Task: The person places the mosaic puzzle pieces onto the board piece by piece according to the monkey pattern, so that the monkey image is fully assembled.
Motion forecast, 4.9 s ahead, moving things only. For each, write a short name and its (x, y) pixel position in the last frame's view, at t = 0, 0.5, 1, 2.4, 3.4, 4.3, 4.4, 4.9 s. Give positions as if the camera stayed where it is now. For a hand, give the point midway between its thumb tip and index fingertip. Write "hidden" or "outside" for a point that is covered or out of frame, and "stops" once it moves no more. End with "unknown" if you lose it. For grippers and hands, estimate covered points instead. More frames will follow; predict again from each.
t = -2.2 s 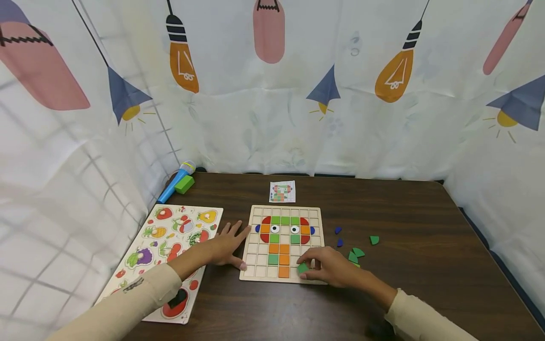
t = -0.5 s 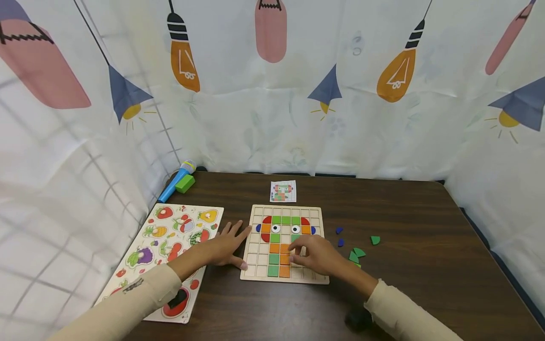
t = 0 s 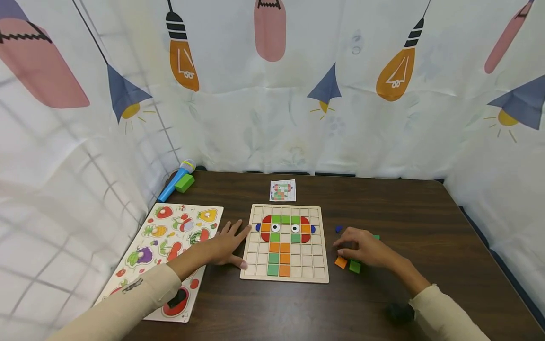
green quarter-circle tile: (359, 251) (358, 251) (358, 250) (352, 245) (297, 255) (295, 259) stops
right hand: (328, 253) (351, 255) (351, 253) (341, 249) (284, 262) (291, 265) stops

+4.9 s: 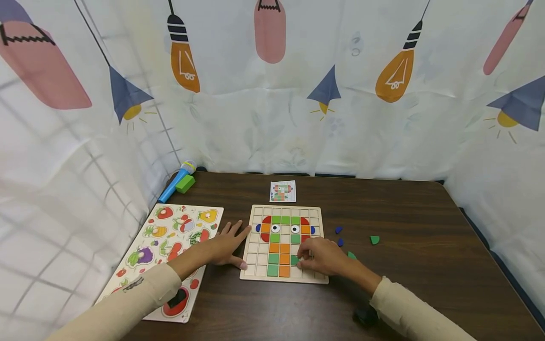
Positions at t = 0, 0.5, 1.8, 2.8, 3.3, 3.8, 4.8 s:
light green square tile: (354, 268) (354, 268) (354, 268) (353, 264) (334, 258) (292, 256) (262, 257)
right hand: (290, 265) (297, 258) (347, 272) (342, 267) (322, 264) (282, 259) (253, 261)

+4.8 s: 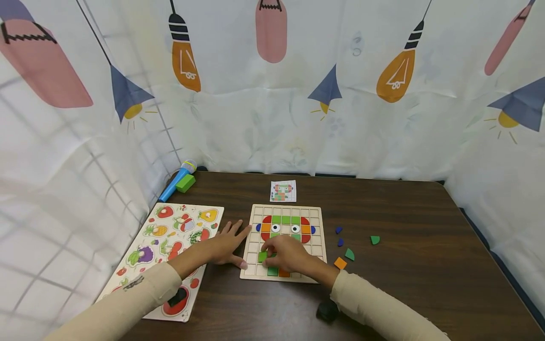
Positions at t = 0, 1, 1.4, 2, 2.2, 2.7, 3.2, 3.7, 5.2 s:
green quarter-circle tile: (349, 254) (349, 254) (349, 253) (349, 253) (349, 253) (349, 254) (348, 254) (327, 245) (267, 246)
right hand: (253, 261) (274, 250) (323, 247) (342, 255) (342, 256) (341, 258) (340, 260) (316, 251) (257, 251)

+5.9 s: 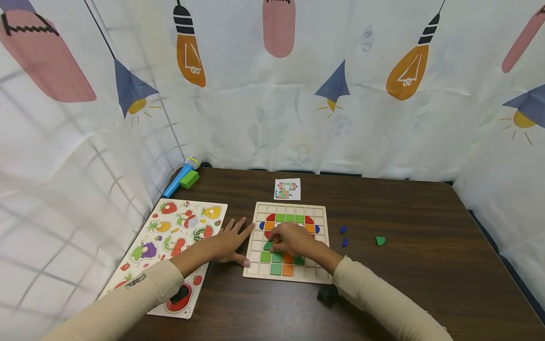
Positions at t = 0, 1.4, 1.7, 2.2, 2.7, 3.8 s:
orange square tile: (345, 264) (345, 264) (345, 264) (345, 264) (344, 264) (294, 265)
right hand: (260, 249) (302, 238) (326, 252) (339, 266) (337, 267) (282, 272)

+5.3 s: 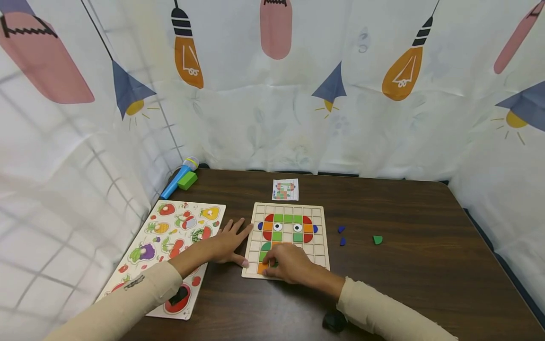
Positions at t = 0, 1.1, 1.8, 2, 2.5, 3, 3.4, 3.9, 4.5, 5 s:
green quarter-circle tile: (377, 240) hidden (376, 241) (377, 240) (376, 241) (377, 241) (370, 241) (333, 246) (276, 262) (254, 268)
right hand: (253, 272) (341, 241) (369, 242) (369, 242) (370, 243) (370, 245) (363, 245) (323, 251) (266, 267) (243, 274)

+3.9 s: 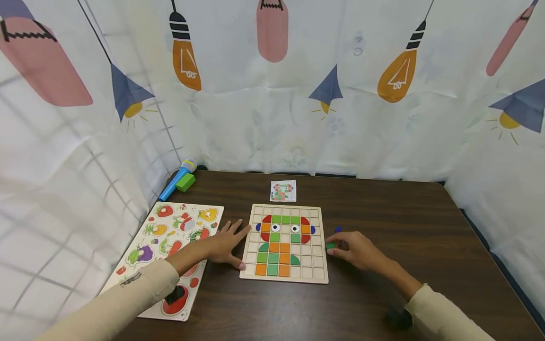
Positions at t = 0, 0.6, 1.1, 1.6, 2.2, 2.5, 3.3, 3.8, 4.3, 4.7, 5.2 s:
green quarter-circle tile: (330, 246) (274, 263) (252, 268) stops
small blue semicircle tile: (340, 242) (340, 242) (340, 242) (340, 242) (340, 242) (340, 242) (341, 242) (341, 242) (338, 242) (322, 242) (268, 249)
right hand: (320, 252) (263, 268) (241, 275) (243, 273) (246, 264) (272, 247) (335, 243) (332, 246) (330, 247) (310, 246) (257, 256)

